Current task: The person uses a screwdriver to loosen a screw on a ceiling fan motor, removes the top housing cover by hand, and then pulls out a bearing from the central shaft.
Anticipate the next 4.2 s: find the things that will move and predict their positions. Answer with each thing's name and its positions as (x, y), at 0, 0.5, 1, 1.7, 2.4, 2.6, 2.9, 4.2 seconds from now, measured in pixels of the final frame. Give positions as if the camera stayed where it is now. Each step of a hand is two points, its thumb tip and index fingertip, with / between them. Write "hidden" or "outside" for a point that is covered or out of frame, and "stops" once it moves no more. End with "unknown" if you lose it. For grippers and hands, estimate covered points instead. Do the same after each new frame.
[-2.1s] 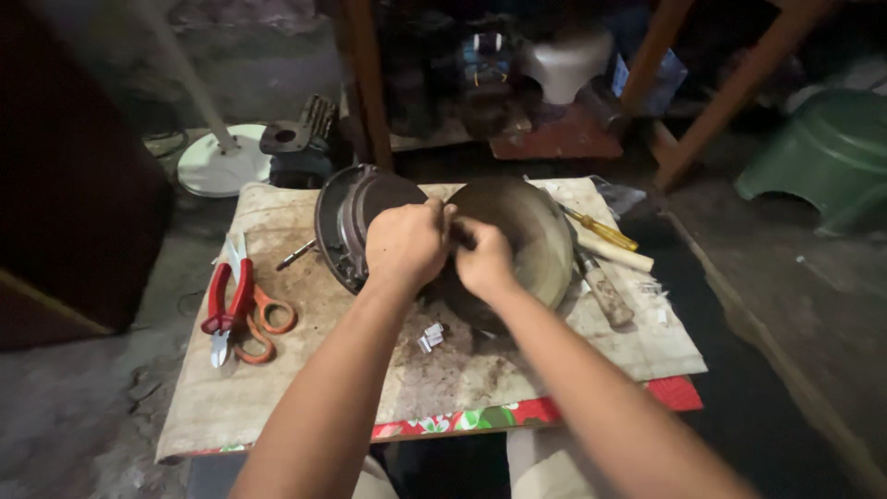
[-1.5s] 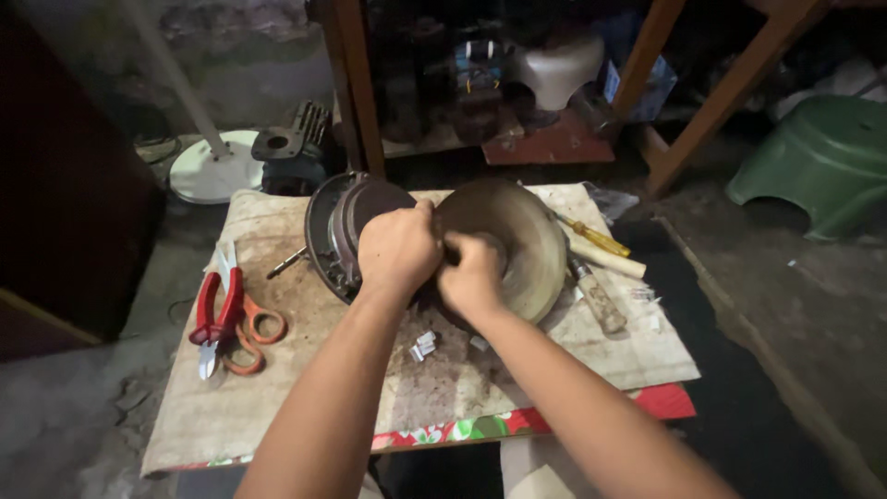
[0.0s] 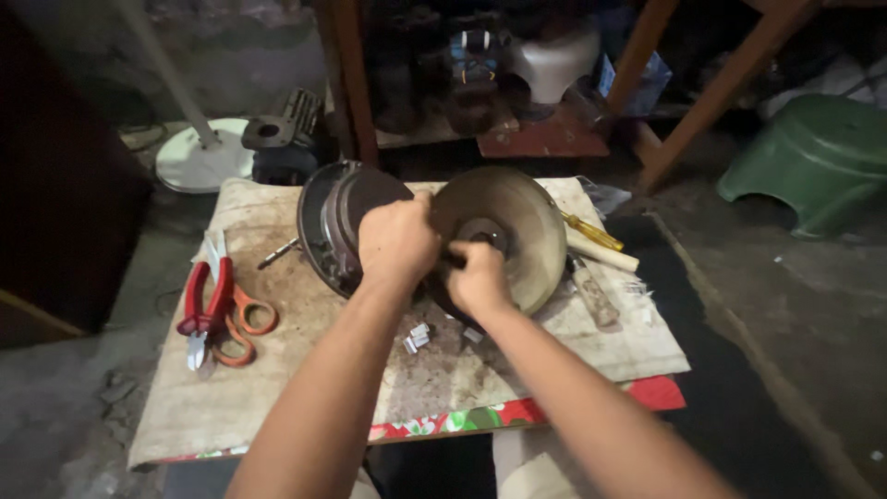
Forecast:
round metal fan housing cover: (493, 245) (505, 260) (514, 250) (519, 261) (511, 260) (512, 266) (508, 262) (509, 271)
small dark scouring pad: (452, 259) (505, 307) (509, 286) (513, 257) hidden hidden hidden hidden
left hand: (428, 226)/(423, 208) (451, 236)/(435, 222) (457, 228)/(440, 181) (449, 254)/(441, 235) (438, 242)/(436, 220) (437, 240)/(436, 232) (436, 241)/(442, 218) (447, 241)/(447, 226)
right hand: (441, 260)/(448, 245) (502, 311)/(508, 302) (447, 255)/(447, 253) (508, 267)/(503, 245) (456, 328)/(462, 287) (445, 318)/(453, 281) (458, 338)/(463, 290) (456, 330)/(455, 310)

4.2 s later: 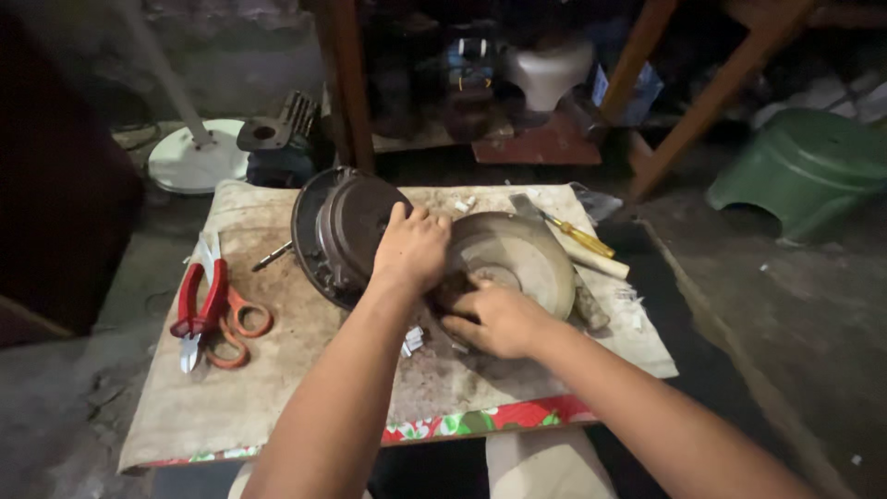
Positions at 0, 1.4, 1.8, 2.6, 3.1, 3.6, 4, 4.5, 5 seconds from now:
round metal fan housing cover: (503, 274) (495, 241) (501, 249) stops
small dark scouring pad: hidden (479, 281) (485, 284) (486, 295) (470, 264) (454, 232) (461, 222) (471, 210) (494, 295)
left hand: (442, 244)/(443, 230) (452, 201)/(438, 218) (449, 204)/(436, 218) (446, 212)/(435, 221) (447, 208)/(434, 223) (440, 219)/(433, 224) stops
right hand: (450, 332)/(449, 312) (478, 288)/(476, 259) (477, 294)/(485, 273) (481, 297)/(486, 281) (458, 260)/(462, 250) (452, 233)/(462, 219) (472, 304)/(470, 282) (462, 212)/(472, 205) (499, 301)/(486, 277)

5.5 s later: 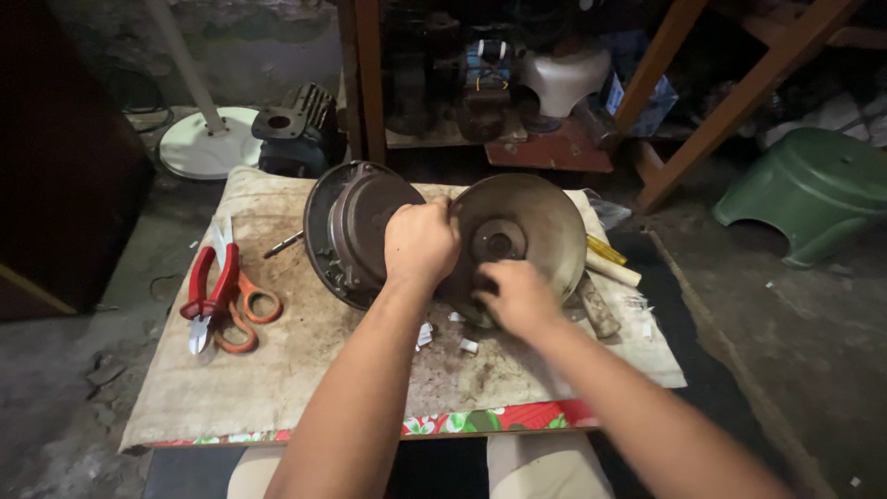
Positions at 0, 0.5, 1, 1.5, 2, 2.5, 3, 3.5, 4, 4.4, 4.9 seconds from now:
small dark scouring pad: (484, 286) (493, 285) (533, 259) (528, 264) (520, 250) stops
right hand: (478, 292)/(481, 273) (482, 292)/(491, 278) (525, 268)/(534, 255) (518, 270)/(530, 261) (510, 247)/(510, 240) stops

